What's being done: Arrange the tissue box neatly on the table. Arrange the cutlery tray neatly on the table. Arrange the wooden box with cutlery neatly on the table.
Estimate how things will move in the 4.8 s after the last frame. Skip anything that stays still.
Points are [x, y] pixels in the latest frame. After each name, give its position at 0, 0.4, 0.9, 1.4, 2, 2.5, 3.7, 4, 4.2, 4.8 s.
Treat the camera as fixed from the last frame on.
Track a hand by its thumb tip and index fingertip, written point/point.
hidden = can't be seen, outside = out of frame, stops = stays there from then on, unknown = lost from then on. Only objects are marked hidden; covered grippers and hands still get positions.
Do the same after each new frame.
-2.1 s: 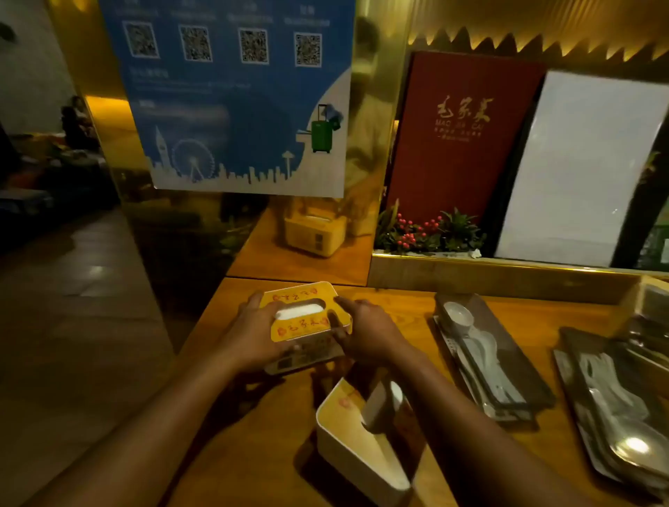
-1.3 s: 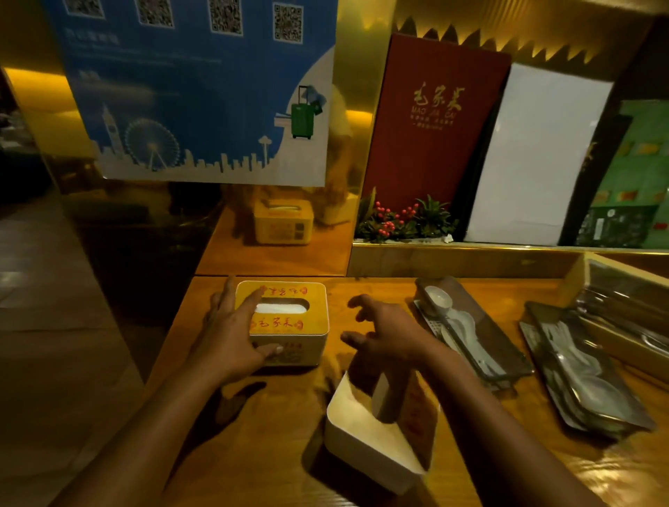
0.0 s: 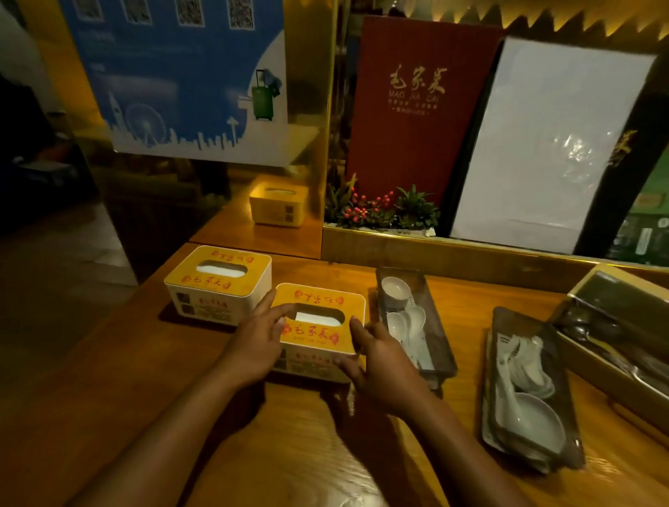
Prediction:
white tissue box with yellow lid: [316, 330] [312, 329] [303, 323] stops
grey cutlery tray with spoons and small cup: [412, 326] [408, 326] [408, 344] [412, 351] [426, 349] stops
grey cutlery tray with spoons and ladle: [529, 387] [529, 387] [529, 387] [522, 382] [528, 365] [510, 362] [501, 367] stops
wooden cutlery box with clear lid: [619, 340] [619, 340] [619, 340] [619, 340] [619, 340] [619, 340] [658, 341] [651, 344] [652, 345] [659, 369]
left hand: [284, 318]/[300, 303] [325, 319]/[336, 295] [420, 417]/[412, 353] [496, 443]/[485, 372] [574, 448]/[544, 388] [554, 442]/[528, 381] [619, 314]/[576, 306] [643, 336]/[599, 329] [648, 339]/[607, 331] outside/[628, 360]
right hand: [337, 356]/[351, 310] [393, 375]/[419, 324] [410, 411]/[419, 354] [519, 445]/[541, 381] [562, 437]/[557, 373] [539, 430]/[536, 372] outside outside outside outside

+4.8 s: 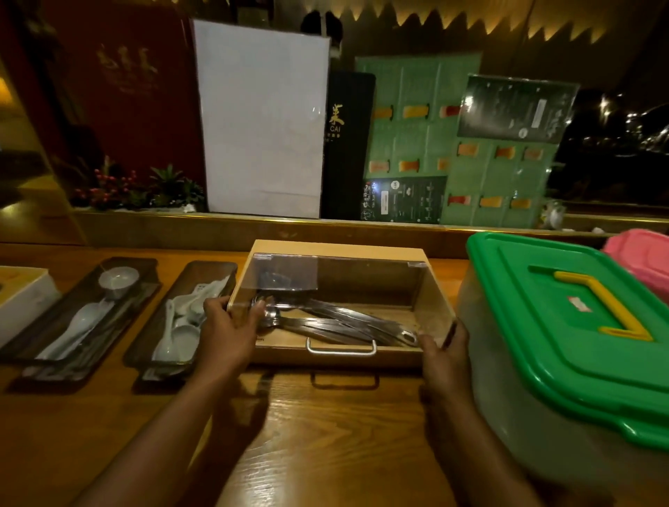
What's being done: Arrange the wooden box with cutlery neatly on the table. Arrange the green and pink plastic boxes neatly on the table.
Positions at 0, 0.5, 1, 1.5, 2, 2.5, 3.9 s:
wooden cutlery box with clear lid: [340, 305] [321, 306] stops
plastic box with green lid: [570, 340] [609, 371] [615, 353] [575, 292] [555, 283] [543, 289] [543, 289]
plastic box with pink lid: [642, 259] [642, 259] [642, 259] [642, 259] [642, 259] outside outside
left hand: [259, 300]/[237, 295] [430, 358]/[405, 303] [666, 405]/[545, 304] [599, 315]/[514, 260] [582, 302]/[511, 256] outside outside
right hand: [421, 327]/[453, 309] [598, 437]/[590, 412] outside [620, 331]/[602, 291] [644, 317]/[628, 274] outside outside

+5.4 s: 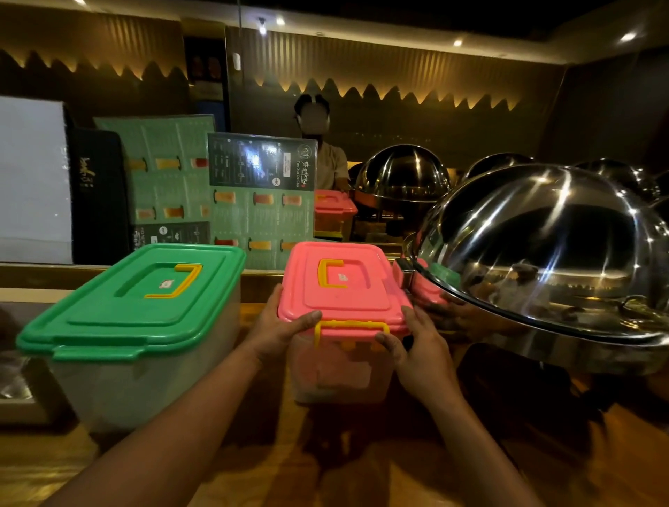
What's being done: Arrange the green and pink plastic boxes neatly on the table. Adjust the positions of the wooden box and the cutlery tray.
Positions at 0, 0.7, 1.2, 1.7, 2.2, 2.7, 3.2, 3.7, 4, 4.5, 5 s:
wooden cutlery box with clear lid: [26, 361] [26, 361] [26, 361] [26, 361] [26, 361] [26, 361] [26, 354] [40, 359] [83, 355] [111, 351] [106, 347]
plastic box with green lid: [141, 326] [154, 324] [167, 322] [214, 312] [218, 310] [219, 309] [225, 308] stops
left hand: [325, 321]/[304, 288] [116, 335]/[103, 290] [97, 359]/[101, 300] [169, 338]/[157, 288] [173, 335]/[160, 288] [150, 334]/[141, 278] outside outside outside outside outside
right hand: [379, 332]/[404, 305] [134, 359]/[188, 314] [155, 358]/[209, 318] [210, 338]/[256, 305] [215, 335]/[258, 306] [202, 333]/[243, 303] outside/[15, 330] [20, 369]/[49, 339] [73, 368]/[102, 347] [120, 358]/[148, 343] [126, 360]/[152, 337]

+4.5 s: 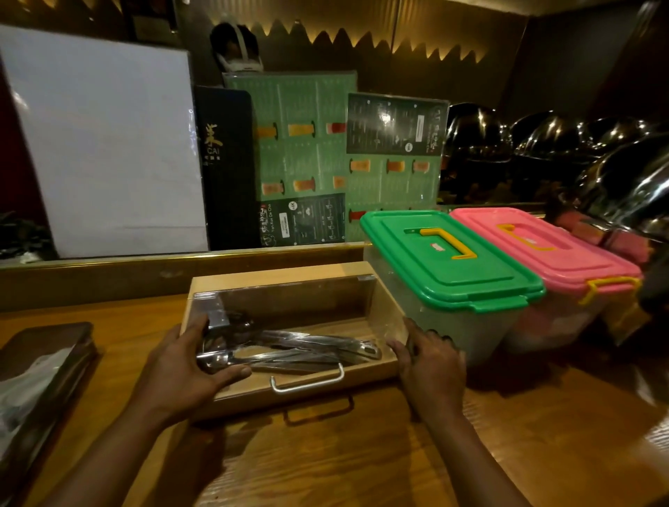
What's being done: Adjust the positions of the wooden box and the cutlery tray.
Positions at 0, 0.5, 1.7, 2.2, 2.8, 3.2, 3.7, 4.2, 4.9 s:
grey cutlery tray with spoons and small cup: outside outside outside outside outside outside outside outside [44, 413]
grey cutlery tray with spoons and ladle: [33, 397] [33, 397] outside [39, 402] [143, 385] [153, 380] [147, 383] [160, 376] [160, 376]
wooden cutlery box with clear lid: [295, 337] [295, 334] [326, 326] stops
left hand: [250, 374]/[210, 313] [252, 374]/[212, 312] outside [37, 416]/[40, 365] [133, 400]/[132, 352] [137, 397]/[136, 351] [115, 392]/[98, 342] outside outside
right hand: [393, 340]/[407, 322] [399, 341]/[411, 316] outside/[37, 407] [34, 473]/[65, 418] [140, 448]/[163, 398] [149, 442]/[168, 391] [120, 462]/[149, 402] outside outside

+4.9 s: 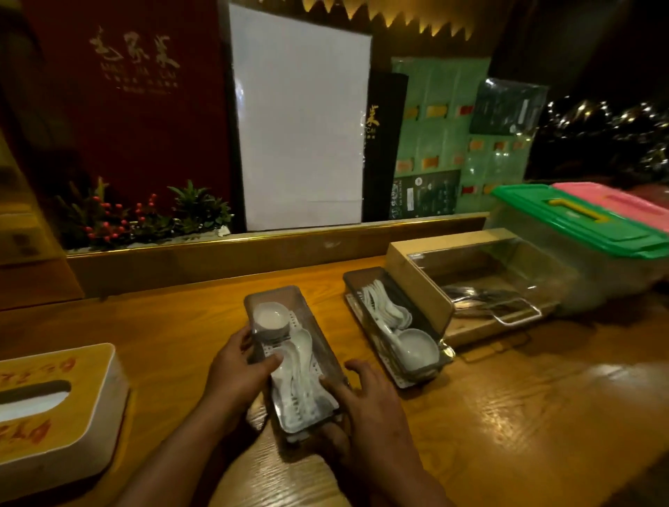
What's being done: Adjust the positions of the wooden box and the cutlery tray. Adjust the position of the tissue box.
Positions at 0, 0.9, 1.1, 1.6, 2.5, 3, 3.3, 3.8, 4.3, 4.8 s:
white tissue box with yellow lid: [50, 416] [50, 416] [50, 416] [50, 416] [76, 391] [239, 320] [254, 314] stops
grey cutlery tray with spoons and small cup: [295, 361] [343, 340] [343, 339] [342, 342] [332, 340] stops
left hand: [284, 355]/[256, 322] [329, 332]/[325, 301] [327, 333]/[326, 300] [318, 328]/[291, 304] [51, 386]/[17, 350] [220, 343]/[185, 294] [235, 330]/[216, 287] [232, 329]/[205, 287] outside outside
right hand: [319, 430]/[322, 378] [367, 404]/[364, 354] [371, 437]/[369, 376] [355, 402]/[351, 356] [94, 428]/[111, 358] [274, 334]/[284, 301] [285, 330]/[297, 294] [272, 337]/[290, 294] outside outside

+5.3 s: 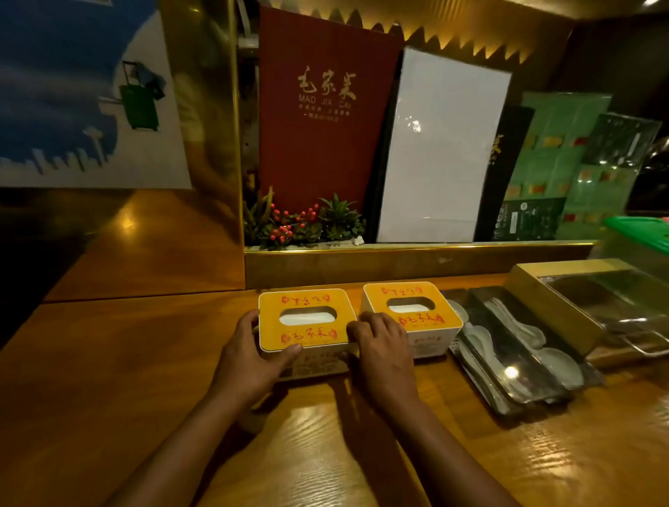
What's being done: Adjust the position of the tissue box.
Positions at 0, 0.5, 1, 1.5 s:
white tissue box with yellow lid: [307, 331] [326, 327] stops
left hand: [299, 351]/[265, 308] [321, 343]/[287, 302] stops
right hand: [337, 357]/[348, 331] [360, 353]/[369, 325] stops

